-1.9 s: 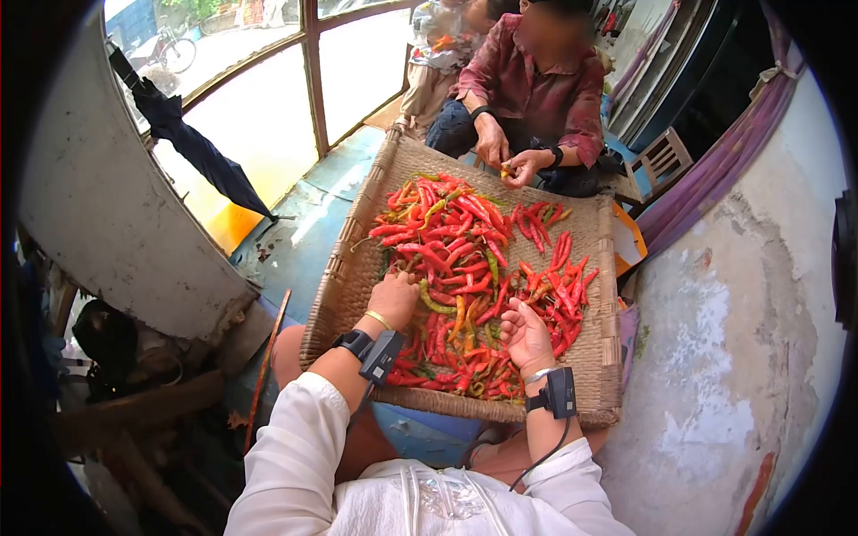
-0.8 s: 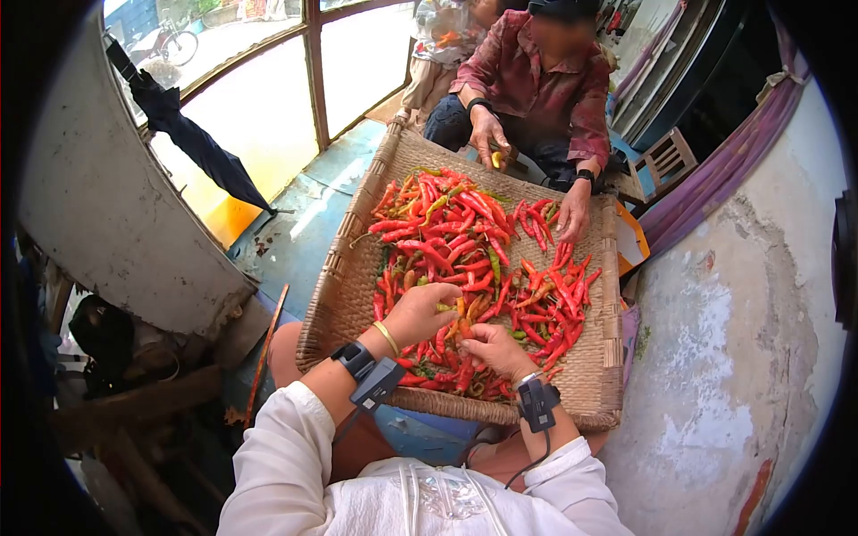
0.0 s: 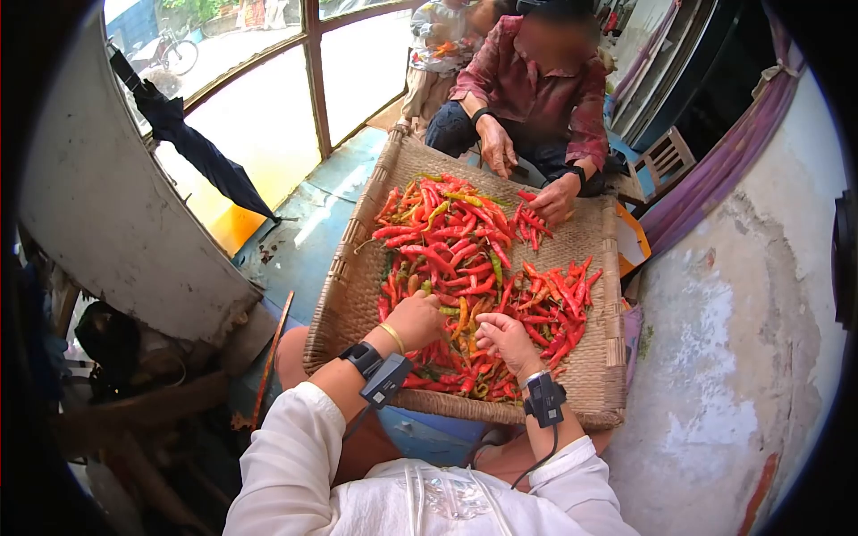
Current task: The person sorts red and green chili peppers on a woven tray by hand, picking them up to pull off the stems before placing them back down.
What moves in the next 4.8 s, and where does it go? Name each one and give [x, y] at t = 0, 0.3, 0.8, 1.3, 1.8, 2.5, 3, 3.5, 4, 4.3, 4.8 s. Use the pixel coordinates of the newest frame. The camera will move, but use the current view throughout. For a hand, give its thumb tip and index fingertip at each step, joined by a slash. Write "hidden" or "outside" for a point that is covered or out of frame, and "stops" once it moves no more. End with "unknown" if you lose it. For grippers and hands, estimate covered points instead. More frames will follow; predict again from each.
curved yellow-orange chili: hidden [466, 330] [479, 317] hidden hidden hidden hidden hidden hidden hidden hidden
orange chili: hidden hidden hidden hidden hidden hidden [449, 337] [447, 337] [476, 320] [562, 274] hidden
left hand: [436, 330]/[436, 323] [458, 335]/[460, 324] [464, 327]/[459, 315] [424, 342]/[427, 325] [444, 341]/[438, 333] [420, 305]/[408, 299] [429, 311]/[419, 309] [424, 315]/[414, 315] [448, 327]/[437, 323] [449, 336]/[456, 321] [442, 347]/[453, 333]
right hand: [482, 325]/[477, 319] [466, 338]/[460, 326] [499, 320]/[492, 315] [542, 303]/[527, 303] [461, 347]/[458, 339] [565, 302]/[553, 300] [463, 324]/[456, 323] [462, 325]/[456, 327] [502, 306]/[492, 312] [571, 291]/[560, 289] [467, 339]/[471, 330]

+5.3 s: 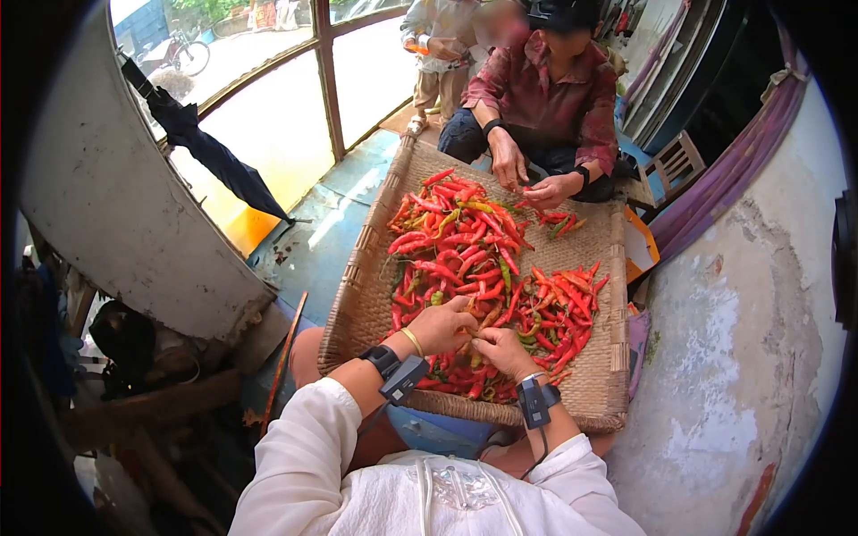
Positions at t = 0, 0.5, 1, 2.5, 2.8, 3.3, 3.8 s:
yellow-green chili: [473, 335] [542, 293] [556, 287] stops
left hand: [465, 338]/[475, 323] [456, 306]/[454, 301] [485, 312]/[497, 298] [437, 364]/[465, 346] [457, 309]/[458, 295] [457, 313]/[462, 309] [473, 330]/[478, 324]
right hand: [474, 343]/[477, 348] [550, 305]/[543, 304] [531, 308]/[521, 307] [488, 333]/[486, 330] [489, 334]/[487, 330] [489, 330]/[486, 321] [498, 321]/[489, 319]

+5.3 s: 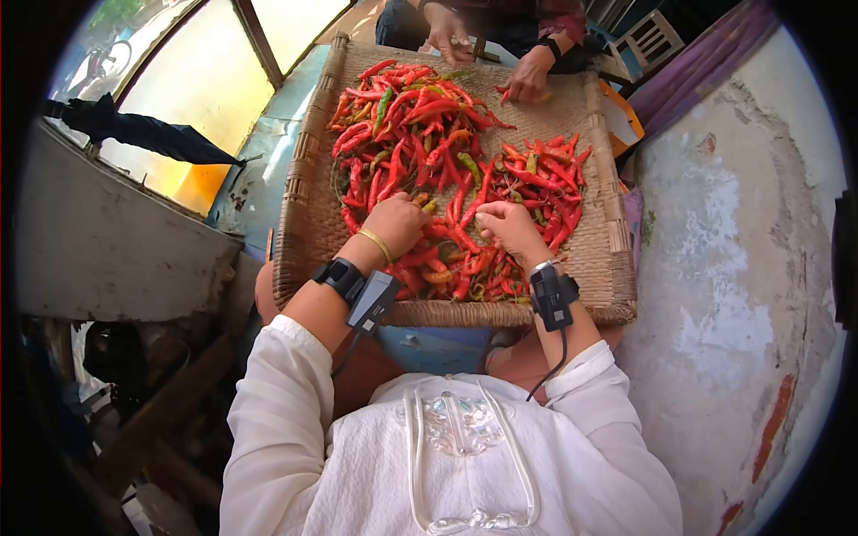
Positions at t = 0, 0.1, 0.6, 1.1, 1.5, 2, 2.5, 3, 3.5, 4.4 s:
long orange-red chili: hidden hidden hidden hidden hidden hidden hidden hidden [421, 232] [478, 195]
left hand: [419, 231]/[423, 226] [416, 236]/[423, 230] [408, 227]/[412, 227] [408, 229]/[410, 227] [400, 223]/[401, 221] [440, 234]/[440, 225] [415, 216]/[415, 206] [412, 224]/[408, 216] [411, 221]/[409, 219] [416, 210]/[427, 209]
right hand: [477, 214]/[477, 214] [465, 235]/[471, 229] [485, 223]/[492, 226] [533, 190]/[532, 188] [513, 219]/[513, 219] [460, 216]/[458, 214] [498, 183]/[492, 181] [415, 257]/[416, 229] [424, 243]/[421, 232] [508, 186]/[509, 185]

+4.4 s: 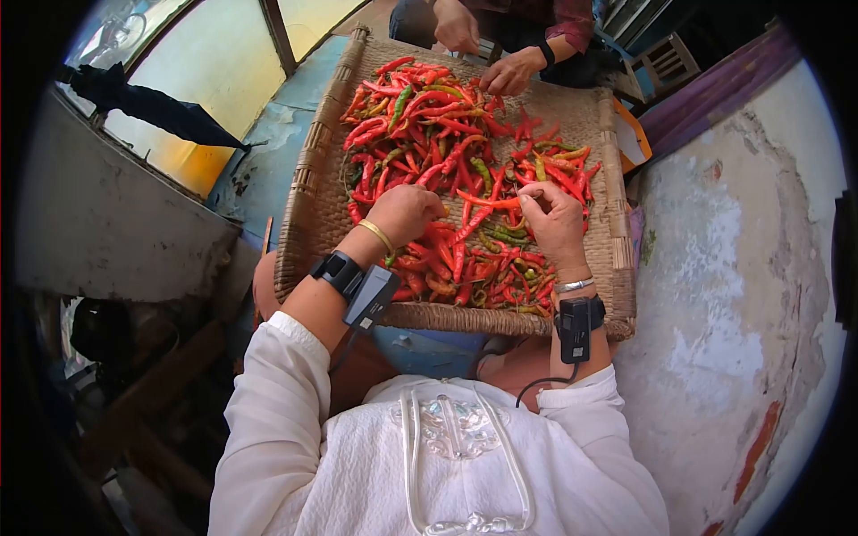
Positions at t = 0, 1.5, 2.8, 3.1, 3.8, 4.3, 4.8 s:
left hand: [426, 212]/[437, 212] [428, 243]/[435, 243] [437, 264]/[438, 252] [450, 236]/[447, 233] [430, 274]/[440, 257] [437, 259]/[441, 249] [436, 241]/[436, 230]
right hand: [523, 197]/[523, 195] [482, 203]/[475, 199] [457, 240]/[455, 225] [453, 248]/[449, 234] [550, 173]/[553, 169] [446, 260]/[447, 246] [478, 238]/[472, 233]

